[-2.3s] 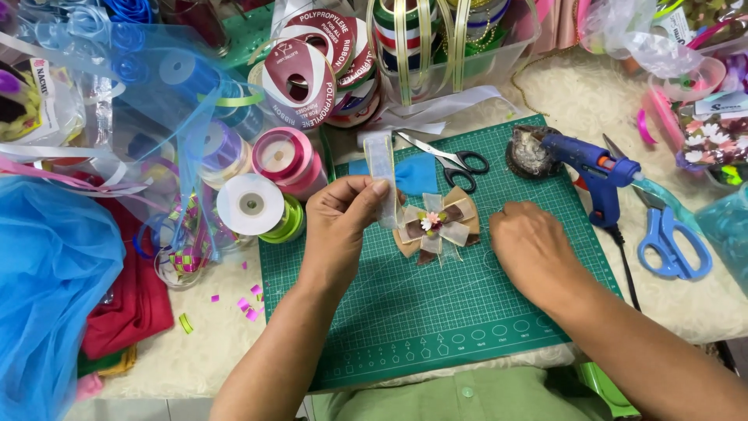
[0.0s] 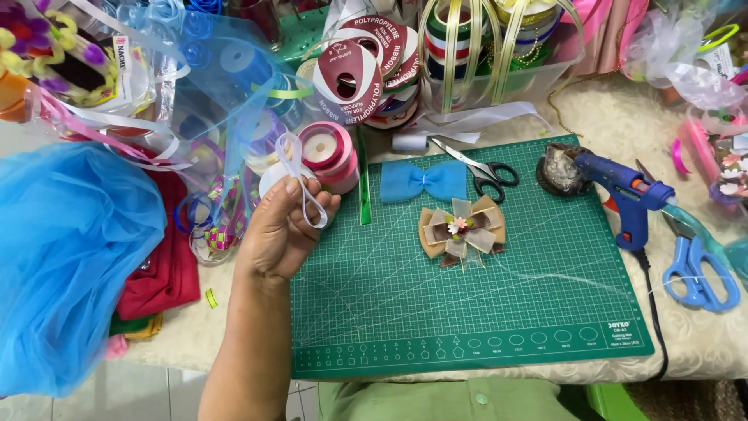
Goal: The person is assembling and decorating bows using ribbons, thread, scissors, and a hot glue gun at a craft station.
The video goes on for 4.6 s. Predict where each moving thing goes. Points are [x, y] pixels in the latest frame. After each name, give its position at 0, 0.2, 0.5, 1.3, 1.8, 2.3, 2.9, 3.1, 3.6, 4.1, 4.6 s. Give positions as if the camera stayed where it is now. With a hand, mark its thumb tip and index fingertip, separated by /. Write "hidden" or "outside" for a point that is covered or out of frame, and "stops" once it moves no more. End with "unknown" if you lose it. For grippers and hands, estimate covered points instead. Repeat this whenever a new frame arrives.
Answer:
sheer white gold-edged ribbon: [302, 181] [341, 184] [425, 187] [438, 206] [439, 208] [443, 209] [439, 208] [437, 209] [439, 211] [439, 211] [442, 205]
needle with white thread: hidden [562, 304] [482, 216] [457, 216] [458, 218] [457, 216] [455, 216] [455, 216] [453, 217] [455, 215] [457, 210]
left hand: [298, 181]/[306, 182] [340, 182]/[345, 181] [425, 191]/[426, 195] [440, 205]/[440, 207] [439, 205]/[440, 206] [439, 207]/[442, 207] [439, 207]/[440, 209] [439, 208]/[441, 212] [441, 210]/[441, 216] [442, 209]/[441, 214] [439, 204]/[440, 203]

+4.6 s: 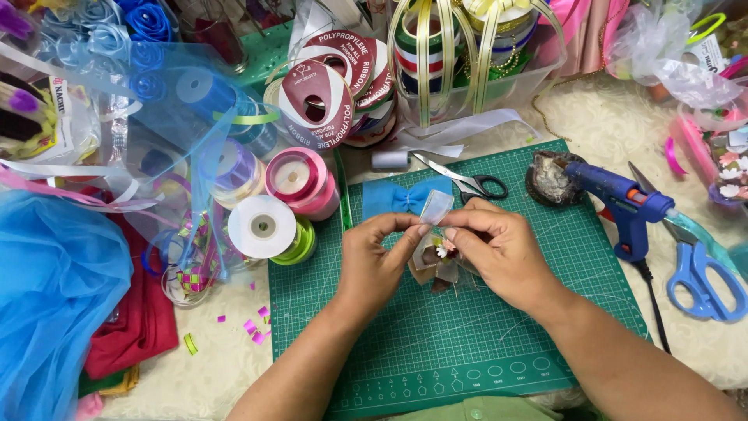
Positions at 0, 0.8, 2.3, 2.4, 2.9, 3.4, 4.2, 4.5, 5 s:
right hand: [448, 232]/[433, 225] [447, 233]/[433, 235] [449, 232]/[440, 233] [449, 231]/[440, 232] [446, 230]/[432, 230] [446, 231]/[438, 242] [447, 238]/[435, 238] stops

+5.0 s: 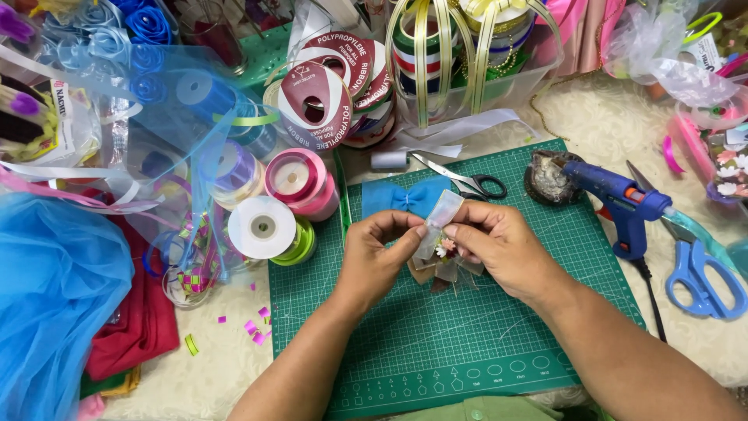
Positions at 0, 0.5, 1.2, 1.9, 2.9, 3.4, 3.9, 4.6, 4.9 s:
sheer white gold-edged ribbon: [432, 228] [433, 225] [431, 221] [429, 229] [451, 275] [443, 344] [439, 345] [437, 299] [437, 282]
needle with white thread: [443, 230] [442, 226] [438, 223] [430, 239] [453, 243] [501, 246] [552, 250] [439, 274] [434, 253]
left hand: [424, 231]/[426, 224] [420, 227]/[423, 224] [432, 228]/[430, 219] [433, 229]/[431, 231] [447, 275]/[450, 272] [441, 344]/[446, 341] [433, 347]/[443, 345] [433, 299]/[440, 299] [434, 284]/[440, 280]
right hand: [445, 232]/[436, 236] [441, 228]/[431, 230] [438, 221]/[441, 210] [428, 240]/[433, 216] [458, 216]/[459, 224] unknown

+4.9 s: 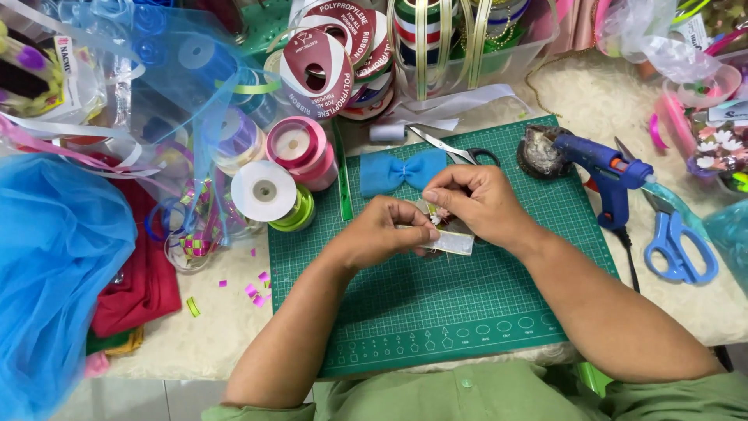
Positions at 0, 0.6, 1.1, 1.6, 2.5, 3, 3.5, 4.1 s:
sheer white gold-edged ribbon: [436, 239] [439, 245] [440, 247] [420, 198] [415, 193] [396, 174] [402, 182] [428, 223]
needle with white thread: [434, 210] [442, 194] [445, 189] [446, 187] [439, 181] [435, 176] [426, 202] [454, 205]
left hand: [433, 240]/[439, 238] [434, 245]/[441, 243] [436, 249]/[442, 245] [421, 198]/[424, 197] [413, 192]/[415, 191] [397, 172]/[398, 171] [398, 185]/[402, 183] [421, 227]/[425, 228]
right hand: [426, 196]/[422, 196] [442, 160]/[441, 161] [448, 152]/[447, 153] [457, 166]/[457, 149] [454, 176]/[446, 166] [456, 176]/[448, 174] [428, 227]/[432, 199] [442, 229]/[446, 222]

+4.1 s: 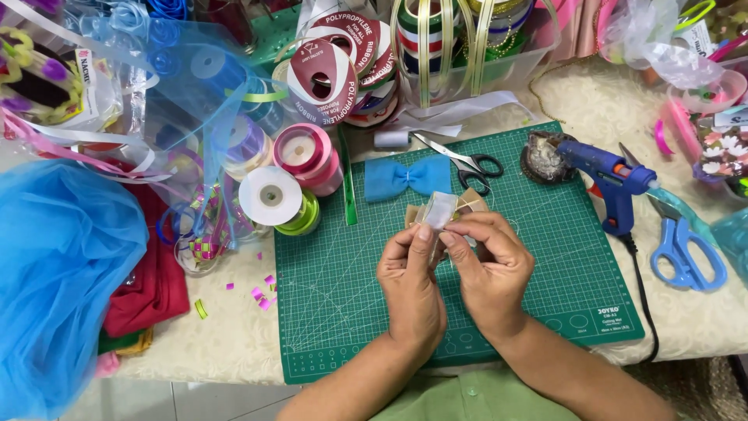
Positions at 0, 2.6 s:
sheer white gold-edged ribbon: [431, 228] [386, 243]
needle with white thread: [457, 210] [544, 266]
left hand: [424, 233]/[429, 233] [382, 242]/[384, 241]
right hand: [444, 234]/[448, 227] [661, 259]/[672, 243]

